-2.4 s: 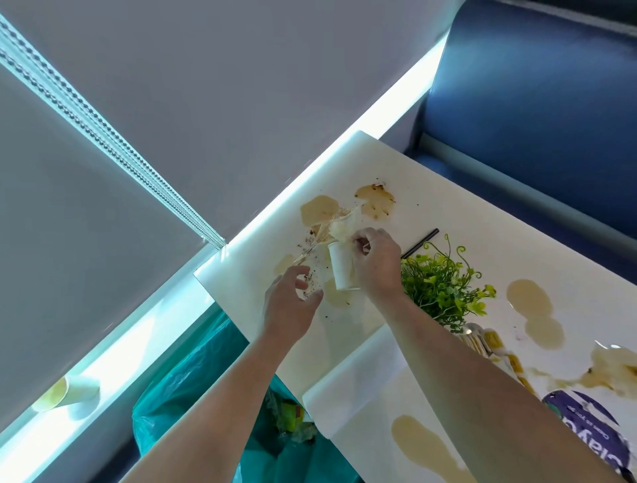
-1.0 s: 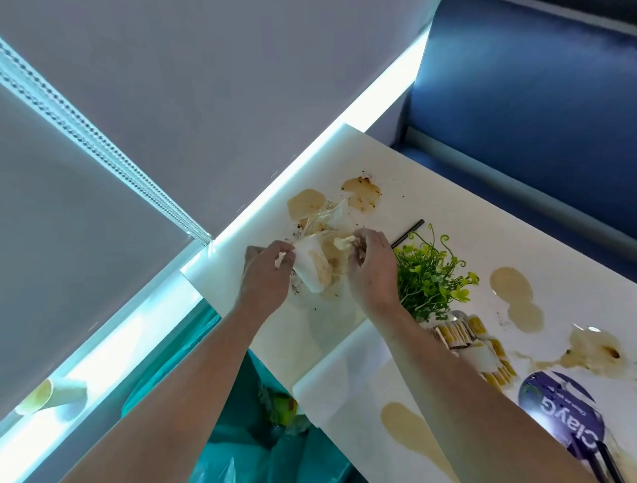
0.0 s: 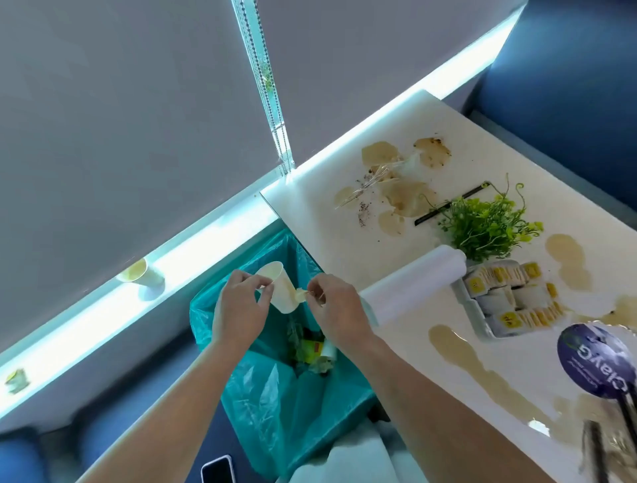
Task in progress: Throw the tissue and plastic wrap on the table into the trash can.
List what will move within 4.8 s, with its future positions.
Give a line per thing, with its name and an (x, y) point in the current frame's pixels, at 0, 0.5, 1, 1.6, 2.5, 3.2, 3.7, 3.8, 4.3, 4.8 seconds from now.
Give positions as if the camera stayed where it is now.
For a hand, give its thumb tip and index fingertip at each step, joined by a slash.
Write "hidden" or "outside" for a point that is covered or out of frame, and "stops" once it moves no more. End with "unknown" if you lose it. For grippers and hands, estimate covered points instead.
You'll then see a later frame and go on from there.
white paper cup: (279, 287) (290, 345) stops
black straw: (451, 203) (451, 203) (451, 203) (451, 203) (425, 196) (363, 182) (350, 187) (348, 188) (342, 199) (341, 201)
large stained tissue: (406, 189) (406, 189) (406, 189) (406, 189) (406, 189) (406, 189) (406, 189) (406, 189) (398, 183) (396, 180)
left hand: (271, 286)/(271, 286) (269, 293)/(267, 283) (308, 236)/(306, 226) (372, 213)/(369, 204) (384, 202)/(382, 197) (383, 180)/(380, 186) (371, 182)/(366, 186) (368, 182)/(362, 186) (360, 192)/(355, 194) (358, 192)/(354, 196)
right hand: (306, 295)/(309, 294) (313, 306)/(310, 296) (352, 248)/(350, 243) (429, 219)/(420, 218) (411, 203)/(411, 198) (379, 210)/(387, 205) (393, 207)/(398, 197) (406, 198)/(408, 186) (427, 199)/(415, 191) (420, 183)/(415, 183)

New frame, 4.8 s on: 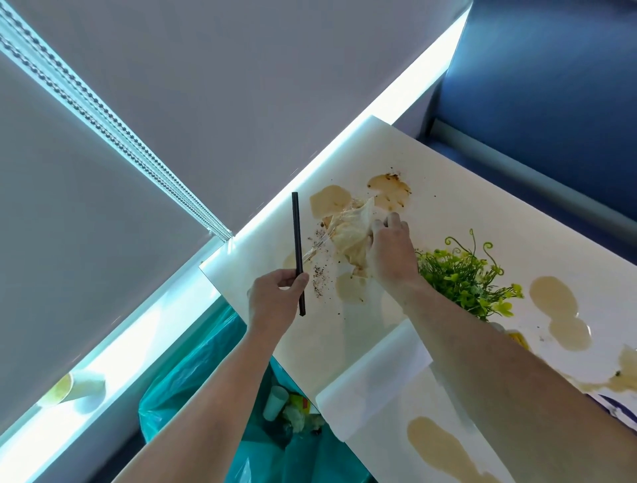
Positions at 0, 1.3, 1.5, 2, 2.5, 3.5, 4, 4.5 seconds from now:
black straw: (299, 254) (261, 271) (250, 297) (235, 349) (285, 412) stops
large stained tissue: (352, 231) (312, 250) (279, 296) (235, 391) hidden hidden hidden hidden
left hand: (303, 268)/(300, 269) (243, 323)/(240, 317) (227, 358)/(223, 350) (204, 423)/(199, 415) (217, 439)/(206, 432) (269, 310)/(258, 297) (284, 275)/(279, 268) (276, 272)/(279, 270)
right hand: (378, 238)/(373, 238) (318, 245)/(318, 239) (280, 298)/(280, 294) (229, 391)/(230, 387) (256, 411)/(251, 400) (319, 291)/(315, 277) (317, 262)/(318, 234) (317, 255)/(324, 243)

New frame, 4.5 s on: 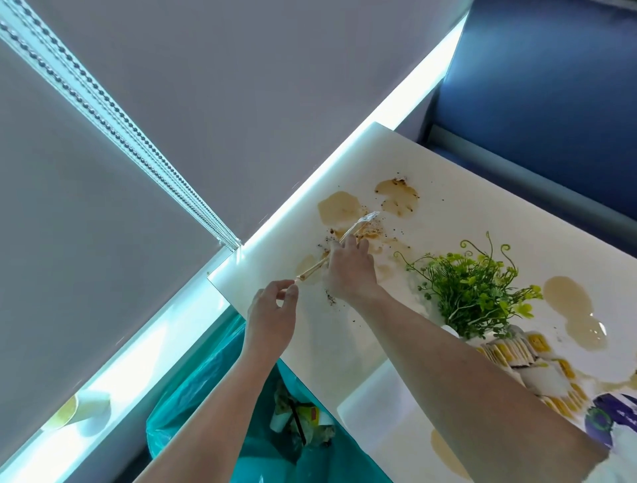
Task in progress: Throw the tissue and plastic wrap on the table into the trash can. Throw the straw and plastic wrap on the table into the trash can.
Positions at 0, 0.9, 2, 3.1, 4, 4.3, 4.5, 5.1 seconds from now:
clear plastic straw wrapper: (337, 245) (322, 273) (260, 446) hidden hidden hidden hidden hidden
left hand: (292, 282)/(293, 279) (323, 277)/(315, 264) (276, 403)/(273, 397) (319, 463)/(316, 449) outside outside outside outside
right hand: (329, 263)/(335, 251) (334, 268)/(329, 249) (286, 366)/(274, 349) (365, 480)/(356, 468) outside outside outside outside

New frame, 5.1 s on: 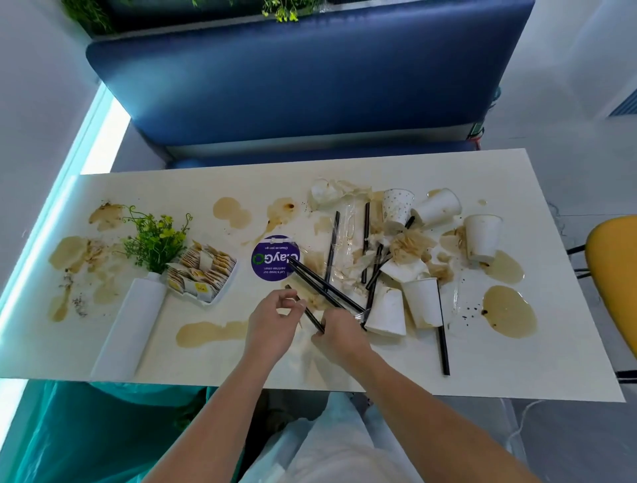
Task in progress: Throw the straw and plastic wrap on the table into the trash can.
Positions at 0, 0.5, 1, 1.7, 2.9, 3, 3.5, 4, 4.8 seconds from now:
black straw: (308, 312) (307, 297) (298, 288) (259, 291) (255, 310) (253, 310) (222, 326) (137, 388) (58, 472)
clear plastic straw wrapper: (314, 354) (302, 358) (298, 351) (303, 340) (299, 344) (299, 338) (263, 294) (144, 334) (11, 447)
left hand: (302, 299)/(296, 293) (304, 279)/(304, 289) (296, 272)/(297, 288) (256, 279)/(249, 283) (251, 300)/(244, 303) (249, 300)/(242, 304) (216, 316)/(211, 321) (122, 381)/(121, 386) (24, 476)/(31, 475)
right hand: (319, 335)/(324, 331) (308, 300)/(312, 301) (301, 290)/(301, 290) (307, 308)/(309, 310) (299, 327)/(301, 329) (300, 321)/(302, 323) (261, 300)/(266, 301) (148, 346)/(155, 345) (34, 454)/(40, 452)

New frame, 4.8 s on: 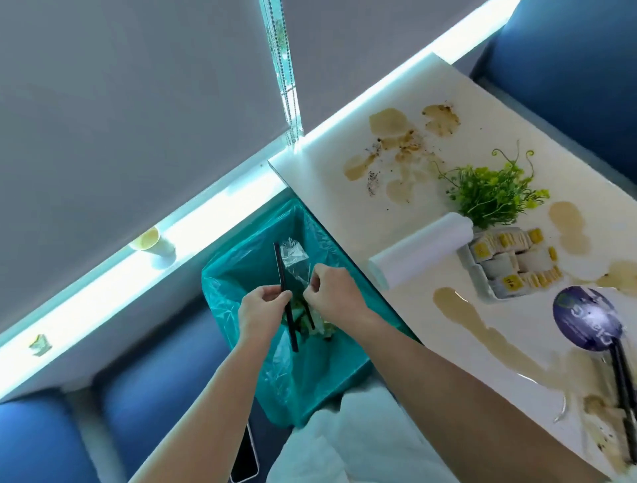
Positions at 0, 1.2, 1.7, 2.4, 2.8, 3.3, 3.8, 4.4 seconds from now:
black straw: (624, 403) (624, 403) (624, 403) (624, 403) (631, 397) outside outside outside
black straw: (630, 388) (630, 388) (630, 388) (630, 388) (630, 388) (630, 388) (630, 388) outside
left hand: (291, 292)/(285, 290) (302, 283)/(295, 282) (479, 322)/(472, 309) outside outside outside/(636, 413) outside outside
right hand: (310, 286)/(317, 290) (326, 304)/(326, 297) (499, 342)/(497, 334) outside outside outside outside outside

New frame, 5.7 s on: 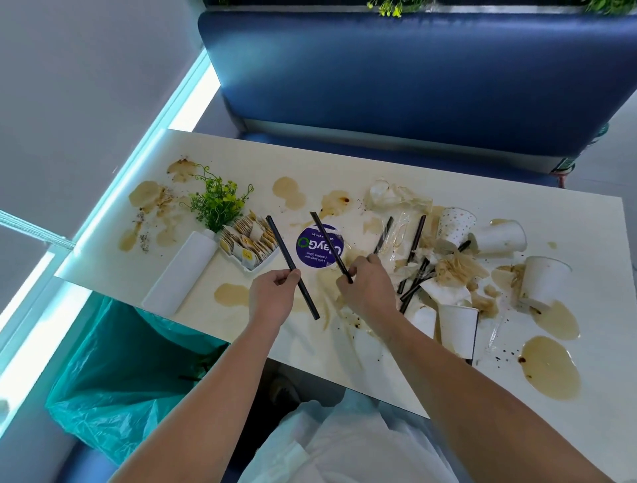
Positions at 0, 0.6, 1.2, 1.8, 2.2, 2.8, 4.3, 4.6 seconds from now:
black straw: (293, 267) (196, 283) (73, 334) (92, 370) (113, 380) hidden hidden hidden
black straw: (331, 247) (231, 255) (93, 300) (104, 352) (117, 374) hidden hidden hidden
small brown soaked tissue: (350, 315) (350, 315) (350, 315) (350, 315) (350, 315) (350, 315) (347, 289) (339, 286)
left hand: (297, 266)/(300, 275) (201, 280)/(206, 290) (81, 331)/(87, 339) (95, 363)/(100, 372) (95, 358)/(98, 365) (153, 288)/(154, 287) (327, 286)/(324, 279) (337, 285)/(338, 278)
right hand: (345, 277)/(352, 277) (245, 280)/(251, 282) (107, 322)/(118, 324) (122, 349)/(127, 354) (125, 351)/(139, 340) (191, 304)/(184, 304) (349, 293)/(349, 281) (344, 288)/(344, 284)

